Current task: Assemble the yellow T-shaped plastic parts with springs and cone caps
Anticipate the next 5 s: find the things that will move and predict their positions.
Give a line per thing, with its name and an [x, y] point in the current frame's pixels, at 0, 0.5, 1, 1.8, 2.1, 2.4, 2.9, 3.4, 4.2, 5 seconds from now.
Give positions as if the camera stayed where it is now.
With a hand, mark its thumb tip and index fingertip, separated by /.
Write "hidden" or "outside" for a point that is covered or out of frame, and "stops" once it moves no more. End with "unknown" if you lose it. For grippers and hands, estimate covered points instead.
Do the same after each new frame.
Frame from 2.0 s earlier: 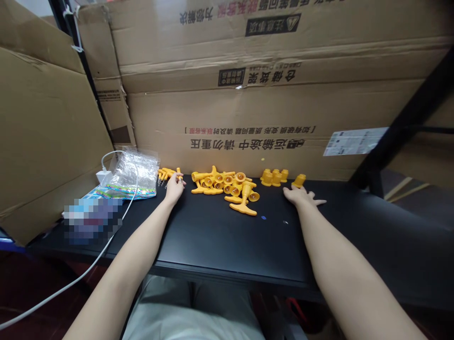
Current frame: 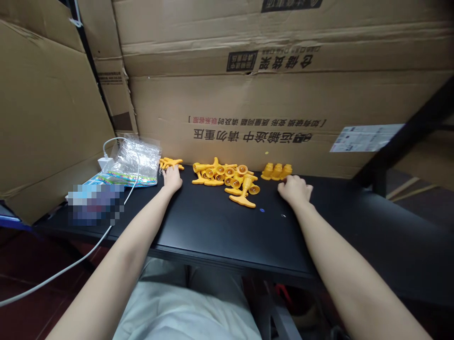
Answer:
yellow cone cap: [247, 184] [247, 184] [246, 184] [241, 179] [227, 169] [215, 169] [218, 173] [220, 173] [220, 174] [282, 178]
yellow T-handle with metal spiral: [243, 200] [243, 200] [241, 201] [221, 183] [206, 171] [196, 169] [197, 173] [197, 174] [198, 174] [186, 168]
left hand: [176, 178]/[178, 166] [177, 169]/[178, 165] [180, 166]/[182, 164] [188, 168]/[192, 162] [206, 175]/[206, 161] [198, 173]/[200, 163] [200, 176]/[202, 166] [201, 176]/[202, 167] [201, 178]/[202, 170] [187, 172]/[189, 169]
right hand: [282, 183]/[282, 182] [269, 175]/[266, 173] [252, 182]/[241, 176] [242, 182]/[240, 178] [231, 172]/[229, 168] [215, 172]/[217, 169] [217, 177]/[215, 172] [220, 176]/[216, 172] [220, 177]/[216, 174] [277, 175]/[281, 176]

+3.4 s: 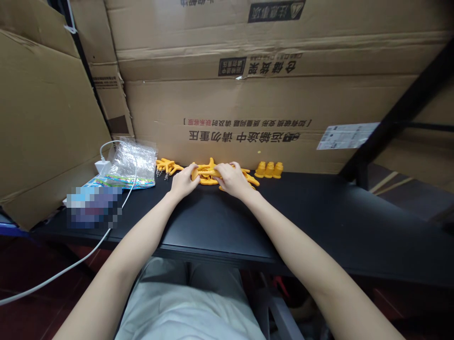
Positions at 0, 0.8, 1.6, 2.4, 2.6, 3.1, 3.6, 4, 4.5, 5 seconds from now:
yellow cone cap: [216, 173] [216, 173] [274, 175] [272, 176] [271, 176] [268, 176] [265, 175] [264, 173] [262, 170] hidden
yellow T-handle with metal spiral: [194, 174] [195, 174] [183, 168] [174, 167] [174, 166] [174, 167] [174, 167] [174, 167] [176, 167] hidden
left hand: [197, 176]/[199, 167] [198, 178]/[199, 170] [184, 172]/[186, 170] [180, 174]/[177, 163] [175, 174]/[177, 167] [176, 171]/[177, 169] [178, 173]/[179, 170] [180, 175]/[178, 168] [181, 167]/[182, 164] [185, 171]/[190, 168]
right hand: [216, 175]/[212, 172] [216, 177]/[213, 173] [269, 173]/[273, 173] [265, 179]/[269, 178] [265, 179]/[269, 178] [265, 180]/[270, 178] [265, 181]/[263, 182] [266, 181]/[260, 180] [264, 181]/[257, 178] [246, 177]/[241, 175]

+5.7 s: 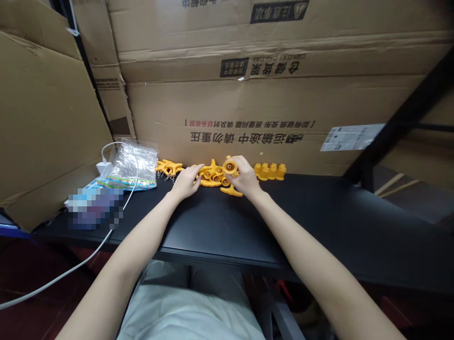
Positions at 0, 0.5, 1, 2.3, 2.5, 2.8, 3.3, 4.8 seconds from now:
yellow cone cap: [230, 167] [219, 170] [218, 176] [216, 178] [215, 178] [215, 178] [217, 176] [211, 165]
yellow T-handle with metal spiral: [228, 162] [196, 170] [198, 172] [195, 179] [197, 178] [197, 178] [198, 175] [191, 159]
left hand: [201, 177]/[205, 166] [198, 176]/[199, 165] [199, 178]/[202, 168] [198, 186]/[200, 179] [200, 184]/[202, 174] [199, 183]/[201, 174] [200, 177]/[202, 161] [193, 166]/[192, 162]
right hand: [225, 171]/[223, 167] [212, 170]/[214, 164] [216, 180]/[214, 177] [216, 179]/[213, 179] [216, 181]/[211, 178] [216, 180]/[215, 180] [217, 177]/[215, 174] [212, 165]/[210, 164]

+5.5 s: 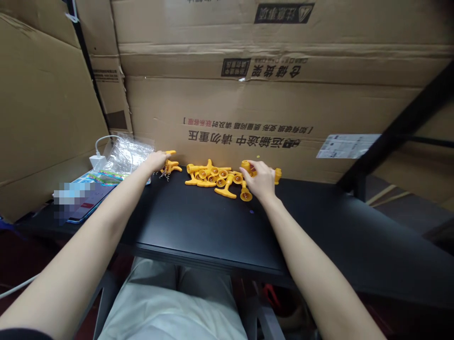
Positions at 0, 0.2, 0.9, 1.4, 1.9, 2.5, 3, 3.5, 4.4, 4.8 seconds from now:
yellow cone cap: [248, 166] [270, 165] [274, 181] [270, 175] [270, 181] stops
yellow T-handle with metal spiral: [167, 154] [164, 159] [164, 163] [165, 163] [166, 163] hidden hidden hidden hidden hidden
yellow cone cap: [238, 178] [238, 178] [238, 178] [238, 178] [239, 178] [219, 161] [204, 181] [210, 178] stops
yellow T-handle with metal spiral: hidden hidden hidden hidden hidden [202, 150] [185, 173] [191, 175] stops
left hand: [164, 161]/[170, 160] [163, 166]/[169, 165] [169, 164]/[167, 163] [169, 166]/[168, 164] [171, 162]/[174, 159] [192, 167]/[199, 153] [183, 175]/[186, 170] [193, 179]/[194, 168] stops
right hand: [243, 167]/[245, 162] [265, 164]/[269, 161] [269, 181]/[275, 178] [266, 171]/[269, 170] [235, 179]/[237, 175] [222, 165]/[217, 160] [208, 178]/[199, 178] [214, 181]/[209, 176] stops

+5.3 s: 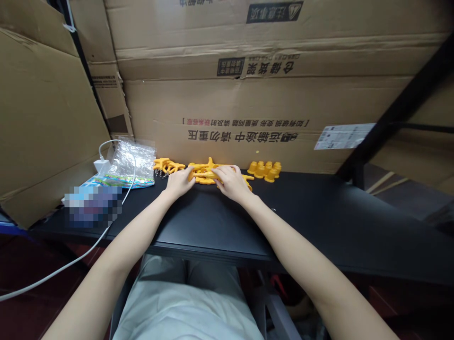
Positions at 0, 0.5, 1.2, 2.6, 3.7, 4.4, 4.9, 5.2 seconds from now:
yellow cone cap: [213, 175] [227, 170] [284, 178] [276, 172] [277, 178] hidden hidden hidden
yellow T-handle with metal spiral: [192, 174] [190, 174] [179, 170] hidden [170, 163] hidden hidden hidden
yellow cone cap: [247, 187] [247, 187] [247, 187] [247, 187] [247, 187] [247, 187] [248, 183] [251, 162]
yellow T-handle with metal spiral: [247, 177] [247, 177] [247, 177] [247, 177] [247, 177] [247, 177] [245, 175] [239, 151]
left hand: [193, 177]/[194, 169] [189, 177]/[191, 173] [178, 174]/[181, 170] unknown
right hand: [216, 178]/[210, 173] [228, 172]/[220, 167] [280, 182]/[283, 181] [276, 172]/[277, 168] [274, 183]/[273, 175] [248, 173]/[253, 173] [248, 180]/[253, 173] [249, 166]/[251, 158]

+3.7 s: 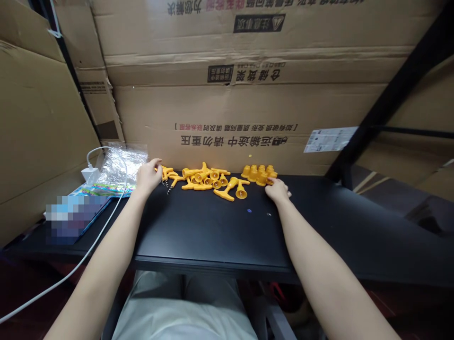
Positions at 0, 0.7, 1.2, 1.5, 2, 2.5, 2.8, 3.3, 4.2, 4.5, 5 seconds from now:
yellow cone cap: [241, 192] [241, 192] [243, 188] [244, 167] [205, 175] [206, 182] [209, 180] [206, 181] [222, 177] [255, 166] [273, 180]
yellow T-handle with metal spiral: [242, 181] [242, 181] [239, 180] [232, 156] [184, 172] [189, 175] [187, 183] [184, 184] [174, 180] [168, 177] [167, 176]
left hand: [159, 165]/[162, 161] [174, 186]/[177, 181] [173, 186]/[173, 178] [173, 184]/[172, 174] [186, 181]/[190, 169] [188, 182]/[191, 169] [189, 188]/[190, 178] [184, 189]/[186, 187] [173, 186]/[178, 186] [171, 182]/[173, 183] [171, 181]/[173, 178]
right hand: [268, 187]/[266, 179] [242, 178]/[247, 178] [242, 184]/[247, 178] [243, 171]/[244, 163] [210, 182]/[199, 174] [206, 186]/[203, 181] [212, 181]/[207, 180] [206, 185]/[200, 184] [215, 179]/[213, 173] [251, 164]/[254, 166] [270, 183]/[276, 182]

